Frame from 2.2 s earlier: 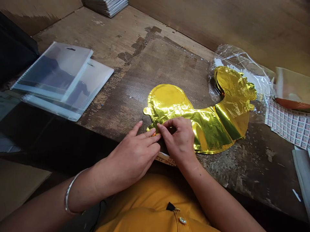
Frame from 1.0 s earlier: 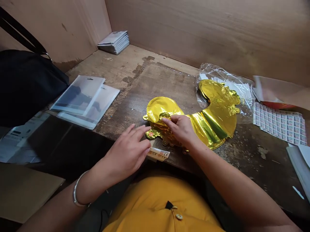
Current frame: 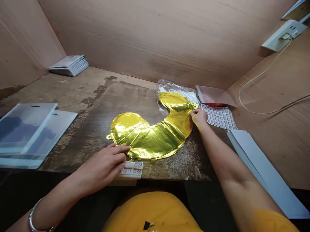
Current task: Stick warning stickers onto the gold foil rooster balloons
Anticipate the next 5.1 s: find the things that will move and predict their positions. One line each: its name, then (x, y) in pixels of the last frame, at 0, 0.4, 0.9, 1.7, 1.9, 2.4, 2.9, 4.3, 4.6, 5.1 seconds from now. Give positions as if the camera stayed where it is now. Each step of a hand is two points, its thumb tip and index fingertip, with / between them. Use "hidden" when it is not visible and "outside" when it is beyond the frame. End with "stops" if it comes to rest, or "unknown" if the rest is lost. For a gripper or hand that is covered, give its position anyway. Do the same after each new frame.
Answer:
folded sheet of CE warning stickers: (129, 170) (134, 176) (137, 180) (135, 186) (134, 186) (132, 187) (121, 195) (119, 180) stops
left hand: (123, 162)/(123, 168) (127, 170)/(129, 176) (135, 179)/(135, 181) (135, 179)/(136, 183) (134, 180)/(135, 184) (133, 180)/(133, 186) (134, 178)/(130, 186) (115, 176)/(115, 179) stops
right hand: (191, 111)/(192, 112) (145, 170)/(144, 156) (142, 179)/(142, 180) (144, 177)/(143, 172) (147, 172)/(144, 167) (141, 174)/(141, 176) (143, 177)/(138, 175) (123, 145)/(126, 150) stops

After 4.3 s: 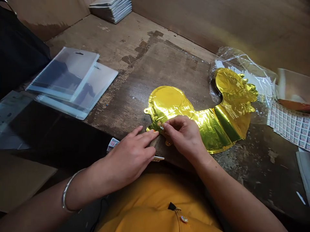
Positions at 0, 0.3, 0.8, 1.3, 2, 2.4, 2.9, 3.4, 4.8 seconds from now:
folded sheet of CE warning stickers: (154, 159) (154, 158) (154, 158) (153, 159) (145, 155) (152, 158) (155, 155) (154, 155) (166, 169)
left hand: (151, 154)/(150, 156) (152, 155)/(151, 156) (152, 154)/(150, 156) (151, 154)/(150, 158) (142, 147)/(141, 151) (156, 148)/(152, 151) (158, 145)/(151, 149) (157, 143)/(151, 149) (164, 166)/(156, 163)
right hand: (163, 124)/(164, 130) (162, 125)/(163, 131) (161, 126)/(162, 131) (166, 130)/(160, 124) (161, 125)/(160, 128) (162, 117)/(166, 124) (187, 127)/(183, 128) (266, 92)/(267, 87) (188, 166)/(187, 170)

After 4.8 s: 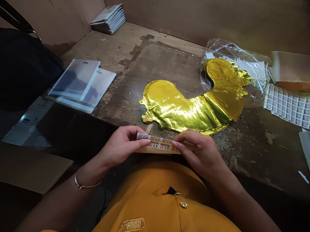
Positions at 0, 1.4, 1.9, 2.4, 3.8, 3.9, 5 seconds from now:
left hand: (154, 142)/(149, 142) (154, 141)/(153, 143) (158, 140)/(158, 144) (158, 138)/(157, 143) (150, 134)/(153, 132) stops
right hand: (175, 142)/(175, 146) (174, 141)/(173, 144) (173, 140)/(173, 145) (172, 135)/(170, 133) (154, 111)/(156, 117) stops

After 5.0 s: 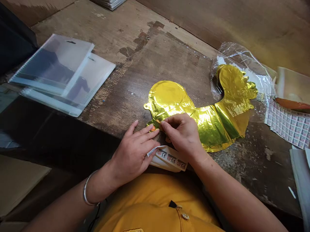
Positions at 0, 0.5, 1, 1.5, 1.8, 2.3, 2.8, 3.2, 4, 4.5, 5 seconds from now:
stack of gold foil rooster balloons: (204, 124) (204, 124) (204, 124) (207, 123) (209, 122) (211, 122) (210, 121) (211, 122) (208, 123) (210, 122) (211, 122)
folded sheet of CE warning stickers: (165, 159) (163, 158) (163, 159) (162, 159) (167, 158) (169, 158) (166, 157) (163, 157) (154, 160) (161, 152) (162, 153)
left hand: (155, 148)/(159, 147) (155, 147)/(159, 147) (153, 149)/(158, 149) (152, 146)/(157, 147) (160, 146)/(162, 144) (159, 146)/(163, 146) (167, 140)/(165, 138) (164, 138)/(163, 136) (147, 142)/(148, 142) (154, 137)/(156, 137) (158, 137)/(157, 136)
right hand: (163, 122)/(162, 127) (161, 121)/(167, 123) (168, 128)/(166, 123) (169, 124)/(167, 129) (171, 119)/(170, 123) (167, 119)/(170, 123) (169, 111)/(168, 122) (164, 120)/(167, 121) (159, 127)/(161, 122) (162, 116)/(168, 123) (163, 114)/(166, 118)

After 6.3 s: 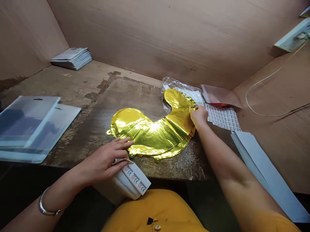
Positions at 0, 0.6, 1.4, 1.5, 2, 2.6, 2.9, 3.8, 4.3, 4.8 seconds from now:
folded sheet of CE warning stickers: (126, 180) (129, 172) (122, 178) (122, 178) (130, 173) (129, 169) (128, 170) (128, 169) (124, 172) (130, 170)
left hand: (126, 160)/(127, 163) (126, 166)/(125, 167) (123, 167)/(125, 168) (122, 167)/(125, 168) (116, 165)/(121, 164) (115, 158)/(120, 156) (115, 159)/(119, 157) (116, 159)/(119, 158) (110, 162)/(115, 161) (120, 158)/(124, 157)
right hand: (191, 105)/(195, 103) (140, 160)/(143, 164) (128, 167)/(126, 165) (129, 167)/(125, 165) (134, 136)/(135, 139) (124, 140)/(126, 145) (124, 142)/(125, 146) (130, 135)/(133, 132) (126, 148)/(122, 147) (123, 133)/(133, 141)

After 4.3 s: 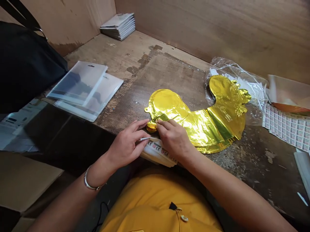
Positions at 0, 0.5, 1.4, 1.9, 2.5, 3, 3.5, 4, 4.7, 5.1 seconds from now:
folded sheet of CE warning stickers: (158, 152) (165, 153) (164, 157) (163, 153) (160, 155) (156, 162) (159, 159) (157, 158) stops
left hand: (146, 138)/(150, 139) (156, 138)/(159, 138) (158, 139)/(159, 141) (166, 146)/(165, 150) (165, 149)/(162, 154) (170, 154)/(162, 156) (152, 148)/(158, 148) (150, 145)/(155, 144) stops
right hand: (160, 129)/(155, 128) (162, 115)/(170, 125) (249, 103)/(248, 108) (171, 149)/(169, 145) (164, 145)/(162, 147) (164, 157)/(157, 154) (170, 122)/(170, 126) (161, 125)/(161, 131) stops

